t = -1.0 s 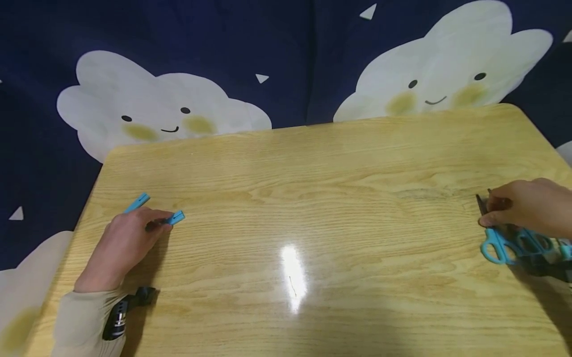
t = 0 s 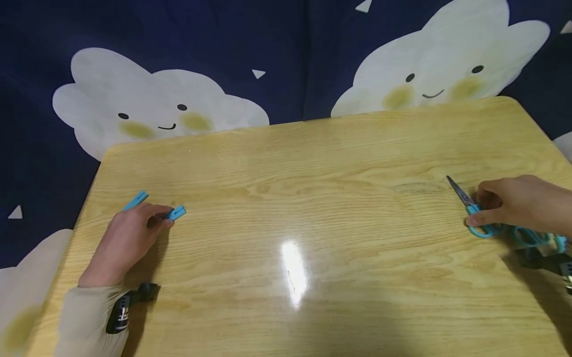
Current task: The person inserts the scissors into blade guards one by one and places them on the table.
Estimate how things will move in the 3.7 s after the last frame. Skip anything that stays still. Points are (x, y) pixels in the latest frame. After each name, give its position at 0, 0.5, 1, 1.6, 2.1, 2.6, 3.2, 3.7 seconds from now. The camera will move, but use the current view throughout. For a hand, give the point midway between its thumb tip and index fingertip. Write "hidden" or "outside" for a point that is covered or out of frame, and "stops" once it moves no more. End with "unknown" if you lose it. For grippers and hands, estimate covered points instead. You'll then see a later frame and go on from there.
blue-handled scissors: (472, 208) (464, 204) (457, 193) (445, 175) (435, 163) (435, 154) (429, 136) hidden
blue plastic blade guard: (173, 215) (173, 215) (174, 216) (173, 214) (183, 207) (189, 191) (206, 179) hidden
left hand: (175, 216) (176, 217) (176, 218) (177, 215) (185, 209) (189, 195) (201, 181) unknown
right hand: (475, 217) (461, 212) (453, 200) (454, 178) (447, 158) (452, 150) (445, 131) unknown

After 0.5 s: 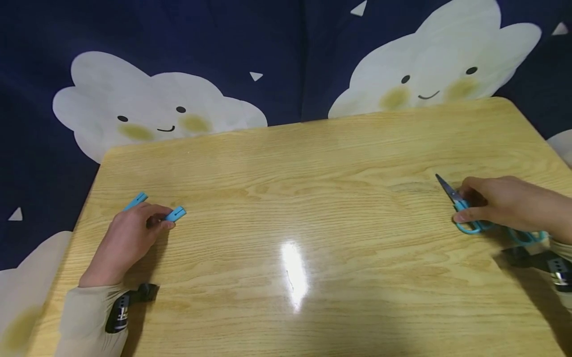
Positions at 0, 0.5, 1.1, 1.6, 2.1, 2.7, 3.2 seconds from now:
blue-handled scissors: (459, 203) (452, 193) (440, 174) (431, 163) (430, 154) (424, 136) hidden
blue plastic blade guard: (173, 216) (173, 216) (172, 215) (182, 208) (187, 192) (205, 180) hidden
left hand: (175, 218) (175, 218) (176, 216) (184, 210) (187, 196) (200, 181) unknown
right hand: (456, 211) (448, 200) (449, 177) (441, 157) (447, 150) (440, 131) unknown

